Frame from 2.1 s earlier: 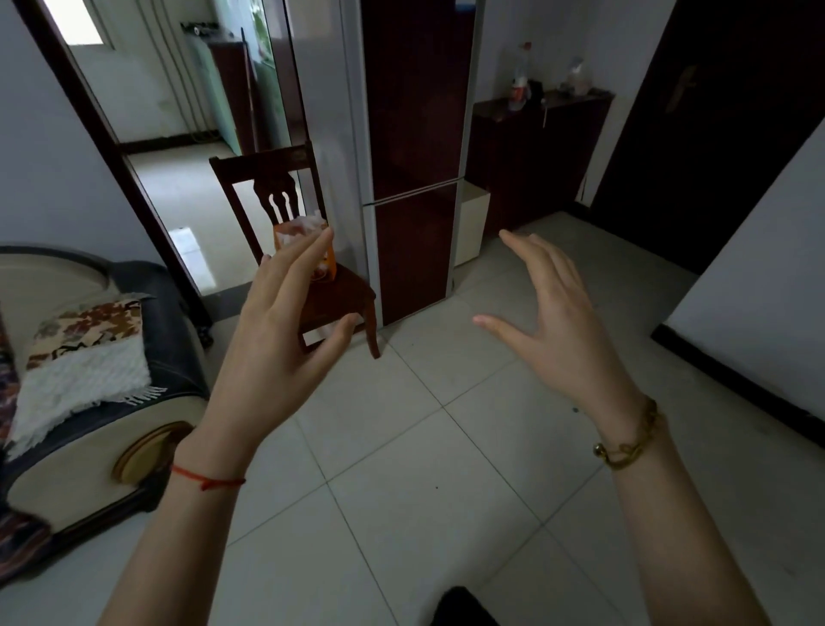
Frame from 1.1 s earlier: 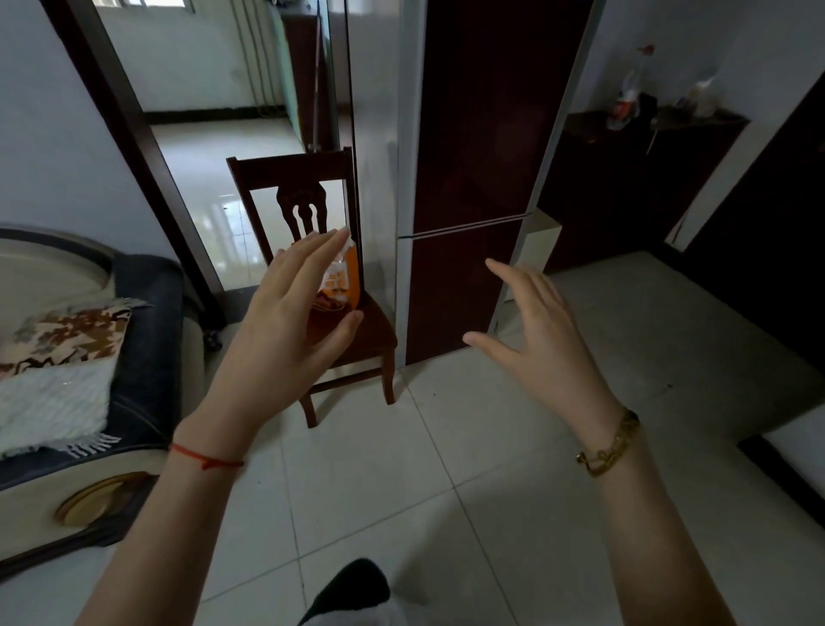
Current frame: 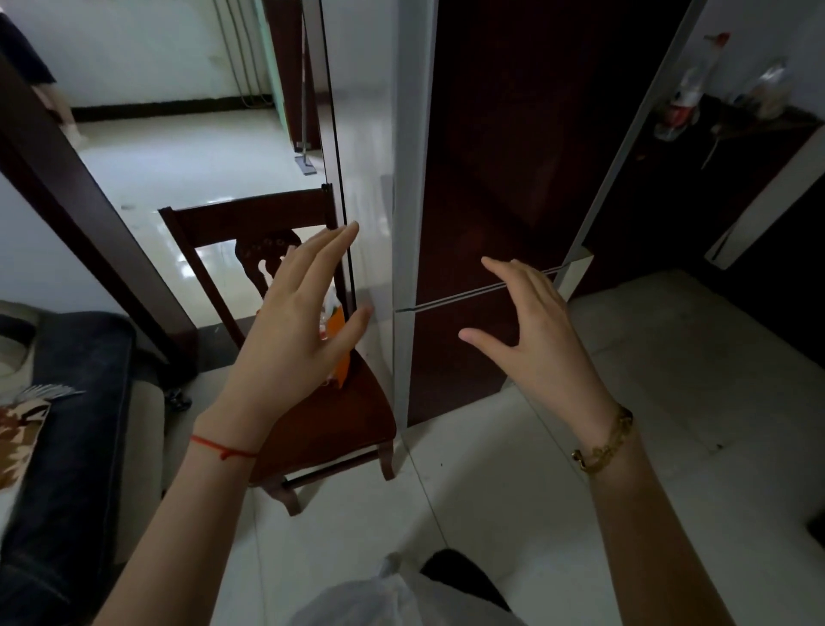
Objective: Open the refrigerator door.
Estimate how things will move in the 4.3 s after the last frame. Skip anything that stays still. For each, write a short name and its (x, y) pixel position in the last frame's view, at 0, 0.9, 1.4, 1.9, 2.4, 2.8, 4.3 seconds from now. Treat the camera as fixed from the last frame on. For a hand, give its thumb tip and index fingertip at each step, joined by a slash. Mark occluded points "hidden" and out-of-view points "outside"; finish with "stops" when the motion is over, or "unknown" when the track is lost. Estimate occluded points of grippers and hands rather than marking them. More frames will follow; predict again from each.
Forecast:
dark red upper refrigerator door: (528, 142) (528, 142) (528, 142) (529, 111) (559, 116) (562, 145) (764, 156)
left hand: (368, 306)/(349, 225) (419, 198)/(398, 138) (417, 165)/(381, 113) (405, 154)/(391, 111) (423, 163)/(420, 138) (460, 172)/(466, 170) (720, 220)/(749, 194)
right hand: (461, 329)/(487, 258) (470, 204)/(479, 156) (434, 168)/(447, 110) (418, 164)/(431, 108) (439, 178)/(456, 125) (475, 189)/(514, 144) outside

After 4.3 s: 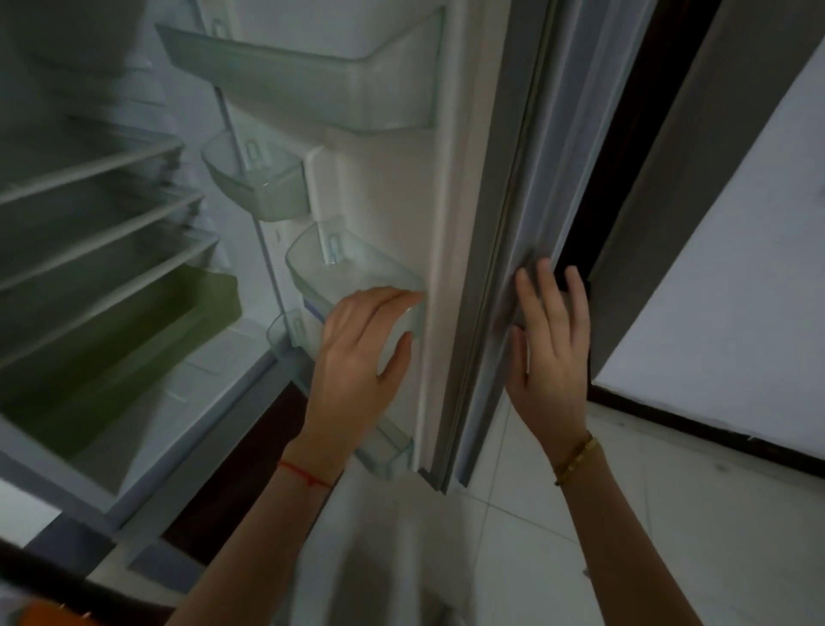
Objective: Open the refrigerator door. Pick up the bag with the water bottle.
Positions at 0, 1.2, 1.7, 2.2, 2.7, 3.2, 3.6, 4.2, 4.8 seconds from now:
dark red upper refrigerator door: (406, 207) (434, 151) (424, 128) (410, 123) (416, 121) (447, 128) (461, 150) stops
left hand: (401, 329)/(408, 296) (519, 233)/(518, 206) (520, 198)/(514, 182) (495, 175)/(498, 165) (490, 178)/(492, 159) (495, 200)/(487, 174) (485, 272)/(457, 244) (458, 425)/(413, 416) outside
right hand: (522, 319)/(529, 273) (546, 206)/(578, 165) (532, 176)/(548, 136) (509, 160)/(519, 121) (504, 156)/(510, 114) (510, 178)/(508, 149) (500, 247)/(486, 221) (454, 364)/(418, 344) (339, 562)/(276, 546)

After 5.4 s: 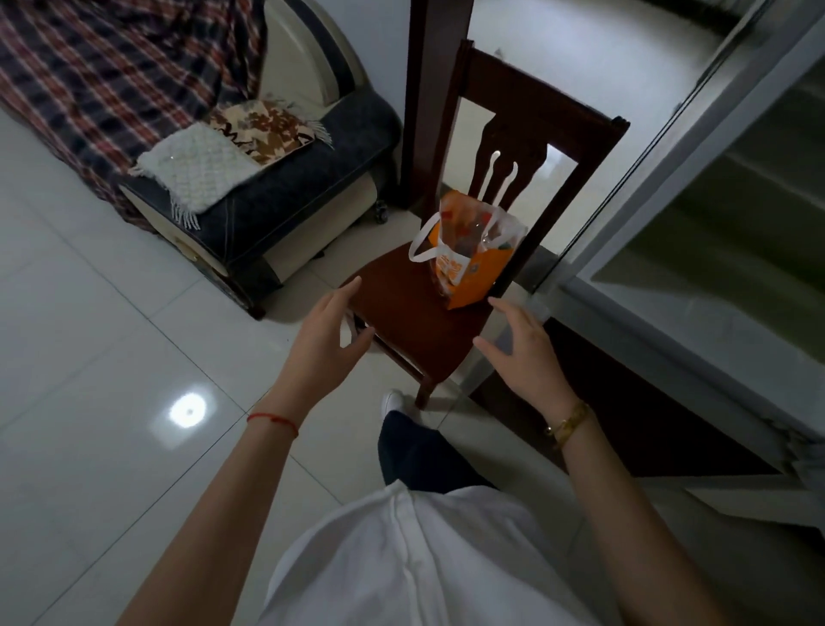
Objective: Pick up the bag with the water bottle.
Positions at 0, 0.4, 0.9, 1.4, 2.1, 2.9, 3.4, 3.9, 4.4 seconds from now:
orange bag with white handles: (472, 252) (472, 252) (472, 241) (472, 248) (467, 244) (469, 240) (449, 256) (432, 282) (462, 343)
red-capped water bottle: hidden hidden (447, 221) (447, 221) (447, 221) (447, 221) (438, 222) (438, 241) (489, 300)
red-capped water bottle: hidden hidden (462, 249) (462, 249) (462, 249) (462, 249) (432, 262) (418, 283) (455, 336)
red-capped water bottle with blue picture label: hidden hidden (481, 212) (481, 212) (481, 212) (481, 212) (457, 245) (433, 276) (459, 342)
green-capped water bottle: hidden hidden hidden hidden hidden hidden (456, 252) (407, 281) (419, 342)
white-capped water bottle: hidden hidden hidden hidden hidden (483, 241) (461, 257) (426, 295) (442, 365)
left hand: (372, 329)/(359, 277) (399, 235)/(390, 210) (427, 227)/(419, 253) (431, 224)/(428, 245) (427, 193)/(429, 200) (435, 199)/(443, 198) (428, 187)/(435, 181) (429, 189)/(436, 194) (504, 240)/(504, 246)
right hand: (476, 336)/(489, 295) (477, 253)/(486, 231) (486, 227)/(490, 225) (467, 245)/(486, 231) (485, 238)/(499, 222) (496, 216)/(513, 217) (498, 225)/(496, 233) (482, 270)/(465, 287) (519, 376)/(497, 386)

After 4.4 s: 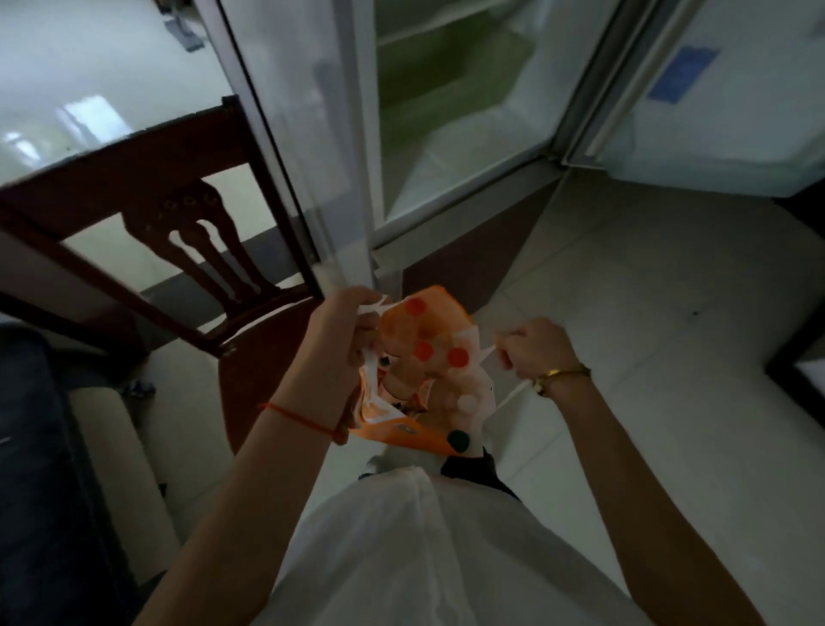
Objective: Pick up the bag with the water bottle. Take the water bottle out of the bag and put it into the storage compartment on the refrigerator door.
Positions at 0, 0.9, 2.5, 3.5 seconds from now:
orange bag with white handles: (423, 374) (698, 332) (800, 110) (806, 121)
red-capped water bottle: (400, 333) (673, 304) (630, 201) outside
red-capped water bottle: (406, 377) (628, 349) hidden (691, 178)
red-capped water bottle with blue picture label: (442, 383) (699, 351) hidden (770, 148)
green-capped water bottle: (454, 435) (731, 382) hidden outside
white-capped water bottle: (456, 408) (710, 370) hidden hidden
left hand: (380, 303)/(389, 306) (715, 220)/(733, 217) (756, 43)/outside (772, 33)/(794, 18)
right hand: (504, 341)/(504, 365) (747, 312)/(741, 343) (637, 184)/(644, 186) outside

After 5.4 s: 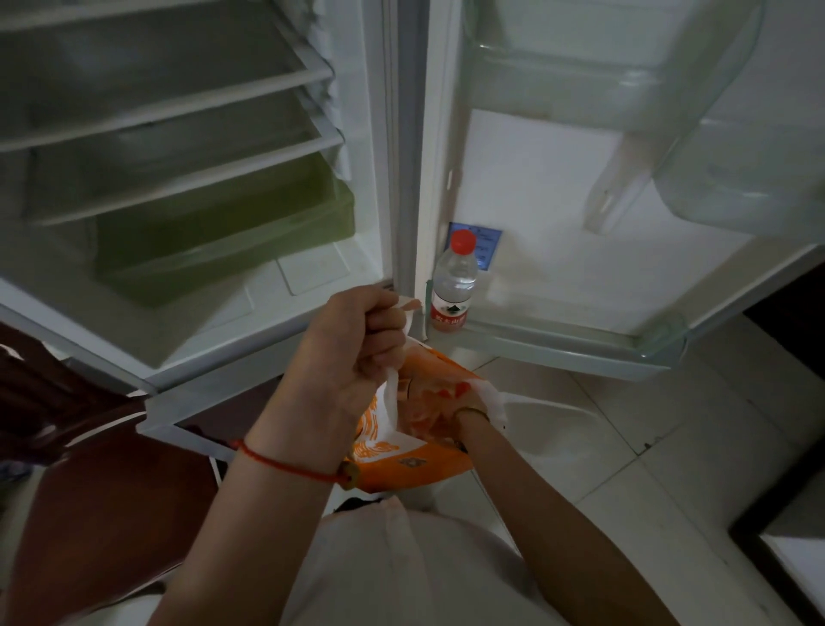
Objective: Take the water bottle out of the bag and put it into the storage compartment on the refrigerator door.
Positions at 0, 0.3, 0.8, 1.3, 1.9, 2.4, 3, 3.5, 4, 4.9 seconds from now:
orange bag with white handles: (415, 419) (412, 414) (410, 403) (430, 374) (461, 389) (482, 460) (438, 462) (428, 444) (458, 415) (562, 427)
red-capped water bottle: (432, 400) (425, 397) (520, 320) (508, 285) (497, 293) stops
red-capped water bottle with blue picture label: hidden hidden (439, 396) (451, 365) (485, 383) (462, 430) (458, 432) (466, 395) (576, 300) (556, 303)
green-capped water bottle: hidden hidden (454, 429) (479, 376) (531, 401) (575, 513) (517, 489) (469, 470) (511, 432) (677, 447)
white-capped water bottle: hidden hidden hidden (473, 378) (509, 398) hidden hidden hidden (485, 409) (584, 421)
left hand: (396, 304)/(404, 313) (373, 298)/(352, 295) (392, 273)/(386, 269) (387, 264)/(374, 260) (423, 276)/(437, 293) (441, 332)/(425, 339) (407, 332)/(382, 341) (433, 314)/(406, 315) (446, 300)/(423, 303) (513, 309)/(503, 324)
right hand: (437, 397)/(447, 387) (430, 376)/(435, 391) (533, 274)/(559, 266) (509, 246)/(532, 254) (483, 275)/(530, 262) (478, 406)/(476, 417) (468, 404)/(469, 429) (483, 377)/(491, 367) (603, 265)/(613, 255) (563, 282)/(585, 290)

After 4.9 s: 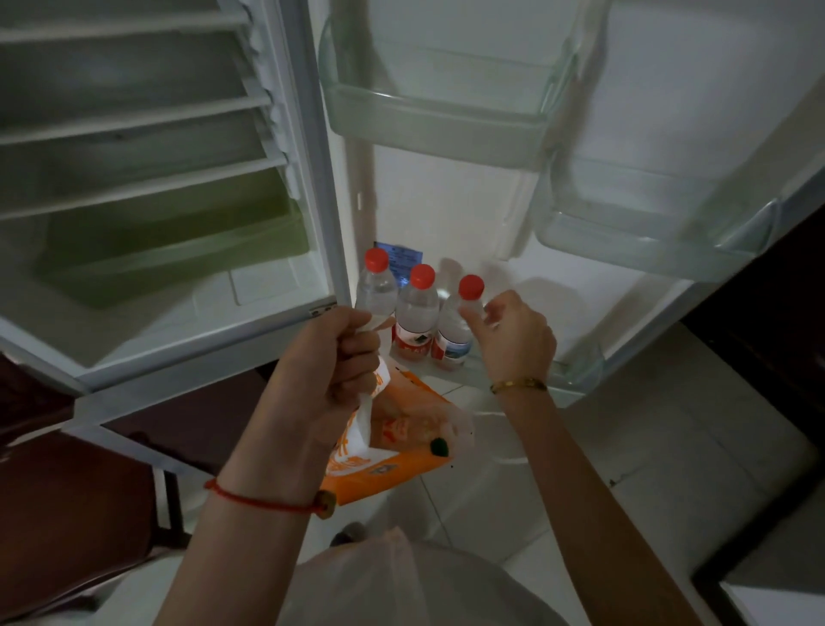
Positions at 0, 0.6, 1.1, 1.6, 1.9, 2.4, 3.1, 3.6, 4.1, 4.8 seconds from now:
orange bag with white handles: (397, 432) (422, 468) (466, 496) (460, 521) (457, 508) (477, 486) (478, 493) (505, 523) (518, 536) (525, 487)
green-capped water bottle: (429, 443) (434, 454) (470, 437) (576, 380) (543, 348) (518, 340) stops
white-capped water bottle: (419, 427) hidden hidden hidden hidden hidden hidden hidden (478, 474) (494, 454)
left hand: (369, 319)/(342, 330) (385, 334)/(369, 351) (430, 363)/(419, 389) (435, 374)/(424, 394) (422, 373)/(415, 392) (438, 358)/(432, 380) (449, 360)/(449, 382) (474, 381)/(471, 409) (448, 382)/(444, 417) (438, 352)/(439, 367)
right hand: (462, 303)/(487, 312) (437, 470)/(439, 438) (470, 430)/(471, 413) (580, 343)/(595, 319) (540, 308)/(552, 288) (512, 302)/(525, 286) (509, 400)/(515, 414) (466, 463)/(461, 469) (500, 474)/(502, 451) (497, 441)/(505, 443)

